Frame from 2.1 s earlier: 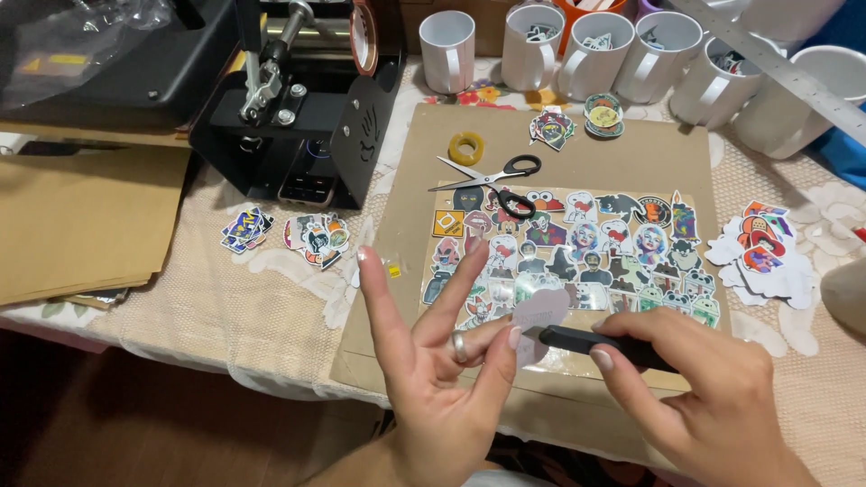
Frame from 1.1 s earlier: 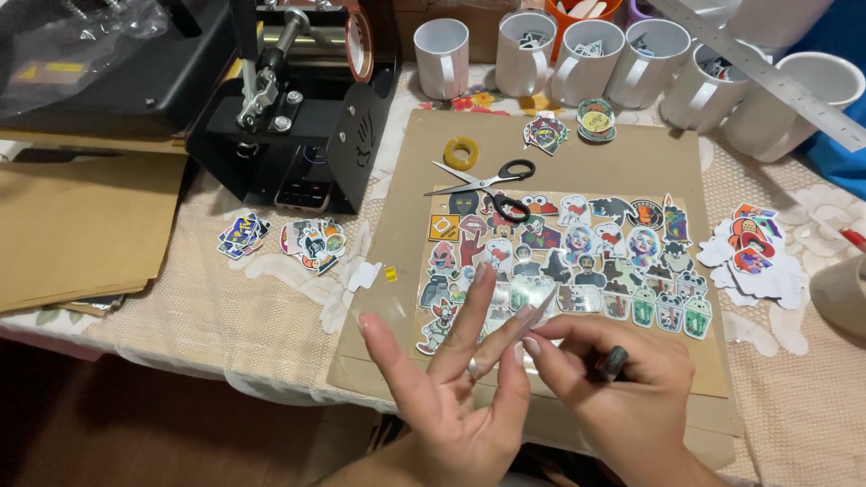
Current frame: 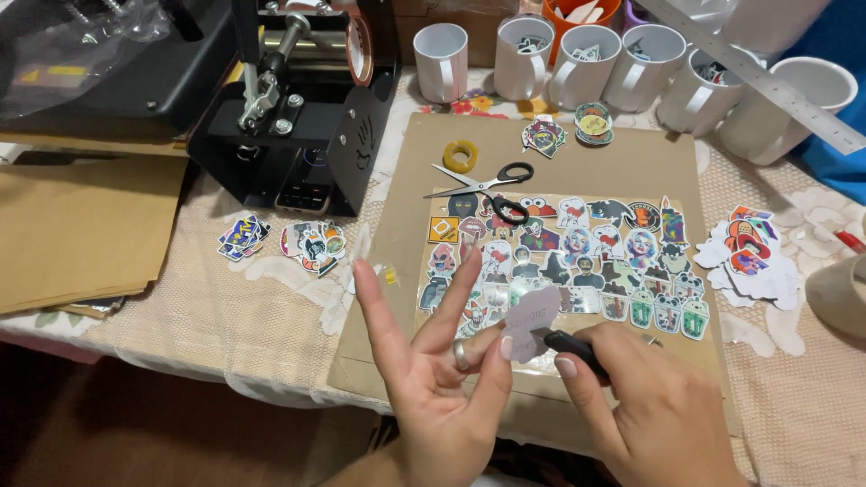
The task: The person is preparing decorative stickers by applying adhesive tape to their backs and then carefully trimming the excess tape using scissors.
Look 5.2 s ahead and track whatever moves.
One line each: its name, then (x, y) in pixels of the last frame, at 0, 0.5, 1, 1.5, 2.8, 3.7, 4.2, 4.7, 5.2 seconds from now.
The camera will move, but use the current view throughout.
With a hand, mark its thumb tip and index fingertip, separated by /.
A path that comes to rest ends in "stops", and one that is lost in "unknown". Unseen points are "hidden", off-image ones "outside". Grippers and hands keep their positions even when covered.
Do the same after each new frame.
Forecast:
black and red utility knife: (585, 354) (582, 358) (585, 354) (574, 369) (659, 302) (647, 288) (703, 305) (657, 396) (638, 380)
large rounded white-backed sticker: (530, 322) (533, 326) (543, 330) (541, 329) (573, 394) (570, 387) (573, 378) (548, 353) (541, 352)
left hand: (505, 347)/(360, 275) (508, 348)/(367, 274) (518, 356)/(379, 282) (516, 353)/(379, 276) (530, 379)/(438, 250) (529, 374)/(435, 252) (533, 370)/(431, 262) (518, 363)/(403, 271) (520, 375)/(390, 287)
right hand: (570, 363)/(574, 354) (567, 368)/(577, 368) (543, 360)/(579, 356) (530, 362)/(590, 378) (576, 299)/(558, 290) (565, 295)/(555, 291) (614, 282)/(617, 290) (562, 393)/(568, 401) (548, 359)/(556, 366)

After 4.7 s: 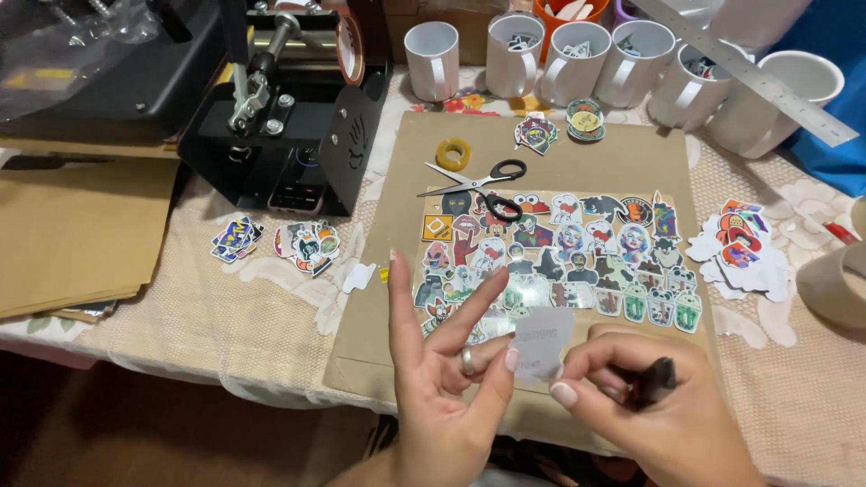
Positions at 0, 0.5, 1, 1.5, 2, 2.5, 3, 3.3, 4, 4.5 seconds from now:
black and red utility knife: (649, 384) (632, 369) (629, 372) (802, 247) (685, 187) stops
black-handled scissors: (476, 184) (476, 184) (476, 184) (476, 184) (476, 184) (469, 182) (472, 182) (499, 165) (630, 346) (612, 346)
large rounded white-backed sticker: (540, 342) (535, 342) (536, 343) (748, 244) (742, 248) (735, 252) stops
left hand: (512, 356)/(396, 265) (514, 366)/(383, 282) (525, 365)/(394, 275) (536, 366)/(571, 302) (515, 326)/(520, 288) (461, 301)/(458, 256) (451, 295)/(455, 272) (457, 295)/(458, 270) (485, 303)/(504, 289) (483, 295)/(511, 298)
right hand: (556, 385)/(563, 393) (542, 351)/(550, 358) (552, 349)/(560, 358) (776, 246)/(780, 259) (695, 213)/(698, 175) (496, 184)/(475, 167) (507, 198)/(477, 178) (528, 205)/(503, 164) (643, 411)/(640, 381) (621, 415)/(611, 378)

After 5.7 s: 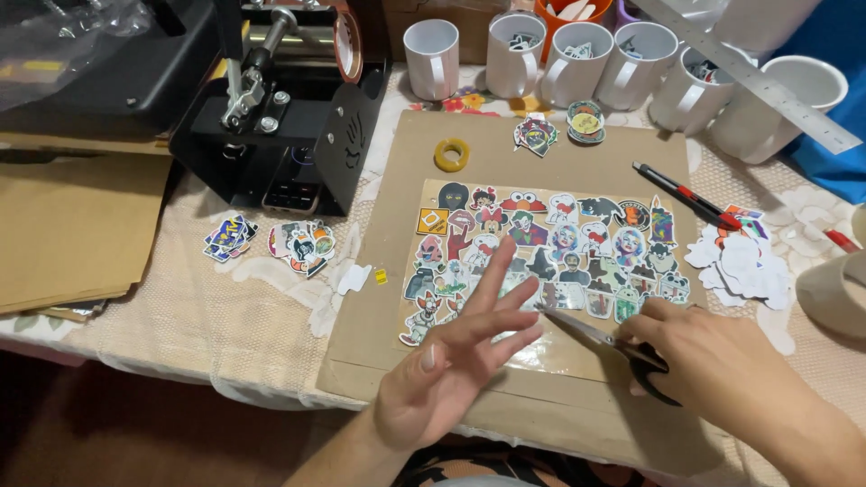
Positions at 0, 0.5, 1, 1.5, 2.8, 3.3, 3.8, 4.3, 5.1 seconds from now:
black-handled scissors: (616, 344) (596, 361) stops
small white-backed pistol sticker: (353, 279) (353, 279) (353, 279) (353, 279) (464, 311) (479, 313) (484, 322) (487, 323) (523, 365)
left hand: (439, 353)/(526, 322) (454, 373)/(562, 347) (459, 371)/(552, 333) (341, 298)/(340, 285) (449, 305)/(474, 293) (461, 321)/(491, 303) (465, 335)/(492, 317) (466, 329)/(504, 316) (359, 350)/(371, 244)
right hand: (636, 373)/(626, 349) (614, 329)/(594, 312) (575, 353)/(568, 358) (561, 339)/(556, 332) (505, 325)/(523, 283) (501, 335)/(500, 335) (503, 329)/(507, 333) (488, 334)/(521, 292) (536, 352)/(550, 359)

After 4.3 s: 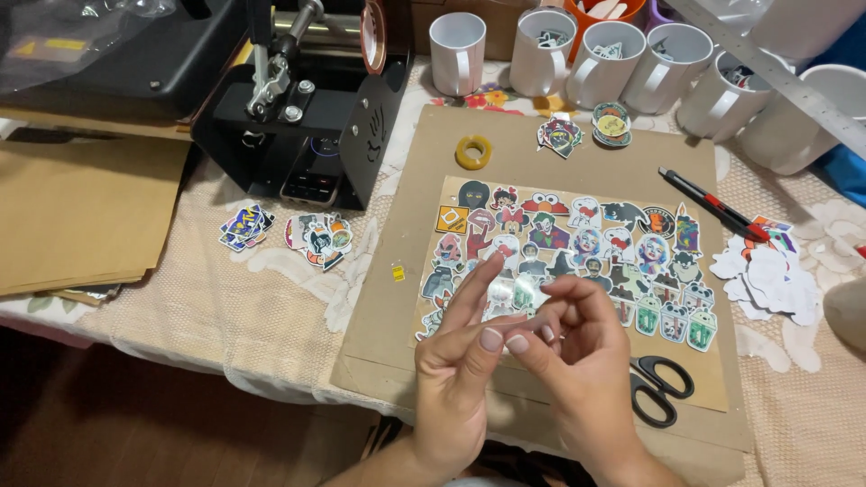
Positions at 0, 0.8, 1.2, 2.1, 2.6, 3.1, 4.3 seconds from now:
small white-backed pistol sticker: (514, 323) (540, 367) stops
small white-backed pistol sticker: hidden hidden hidden (313, 237) (319, 234) (413, 228) (404, 261)
orange and green cartoon sticker: (338, 237) (338, 237) (338, 237) (338, 237) (339, 240) hidden (378, 260)
left hand: (497, 328)/(535, 317) (391, 345)/(399, 237) (420, 342)/(458, 237) (326, 269)/(332, 254) (326, 255)/(333, 238) (398, 253)/(403, 228) (381, 279)/(376, 274)
right hand: (512, 334)/(547, 293) (554, 354)/(567, 362) (559, 346)/(538, 333) (588, 244)/(580, 244) (581, 250)/(574, 244) (520, 279)/(531, 219) (435, 255)/(435, 258)

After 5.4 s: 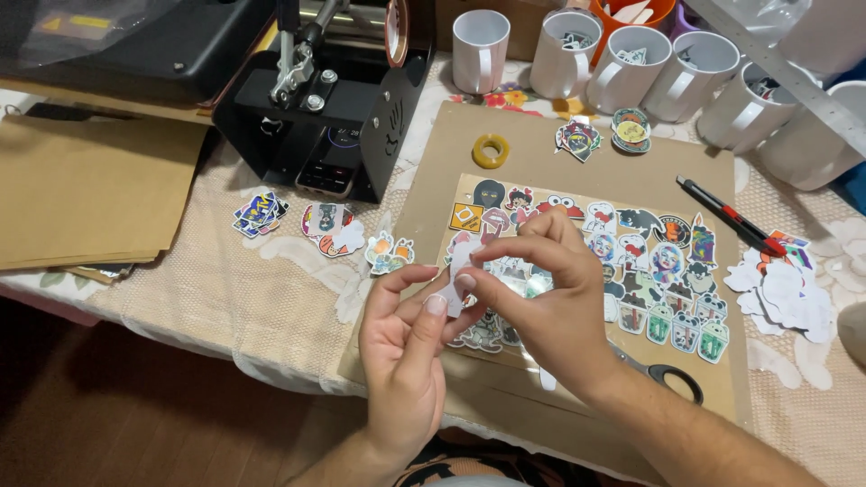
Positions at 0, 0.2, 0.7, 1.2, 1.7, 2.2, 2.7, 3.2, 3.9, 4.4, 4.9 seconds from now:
yellow tape roll: (490, 152) (490, 152) (490, 152) (490, 152) (490, 152) (490, 152) (490, 152) (490, 152) (490, 152) (503, 155) (566, 263)
small white-backed pistol sticker: (547, 375) (547, 375) (547, 375) (562, 363) (547, 404) (538, 442) (600, 339) (790, 280) (798, 286) stops
small white-backed pistol sticker: (459, 273) (466, 277) (528, 299) (642, 347) (604, 344) (590, 344) (617, 352) (796, 283) (800, 288) stops
left hand: (436, 300)/(432, 275) (433, 303)/(428, 276) (499, 306)/(488, 273) (558, 402)/(560, 373) (528, 440)/(545, 422) (530, 464)/(531, 457) (600, 352)/(588, 353) (576, 361)/(567, 359) (453, 232)/(448, 231) (443, 163)/(441, 163) (520, 237)/(540, 233)
right hand: (464, 274)/(479, 255) (468, 278)/(489, 209) (548, 288)/(544, 282) (667, 380)/(674, 357) (627, 369)/(624, 360) (613, 363)/(609, 348) (633, 371)/(627, 351) (807, 284)/(804, 271) (494, 195)/(492, 180) (507, 182)/(500, 167) (595, 278)/(569, 270)

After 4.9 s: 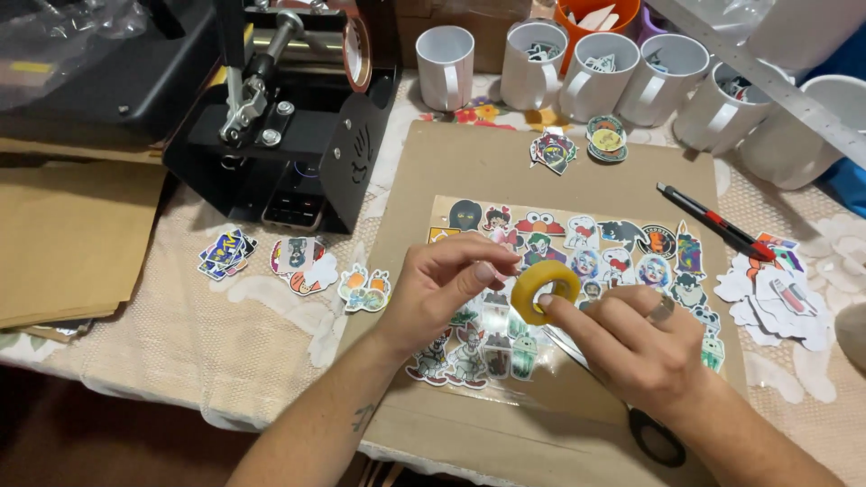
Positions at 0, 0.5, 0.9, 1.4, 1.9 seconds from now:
left hand: (493, 270)/(515, 262) (530, 320)/(527, 262) (528, 312)/(520, 263) (522, 291)/(526, 272) (524, 295)/(529, 266)
right hand: (578, 307)/(550, 299) (553, 308)/(559, 289) (583, 301)/(561, 283) (575, 330)/(563, 322) (552, 310)/(572, 300)

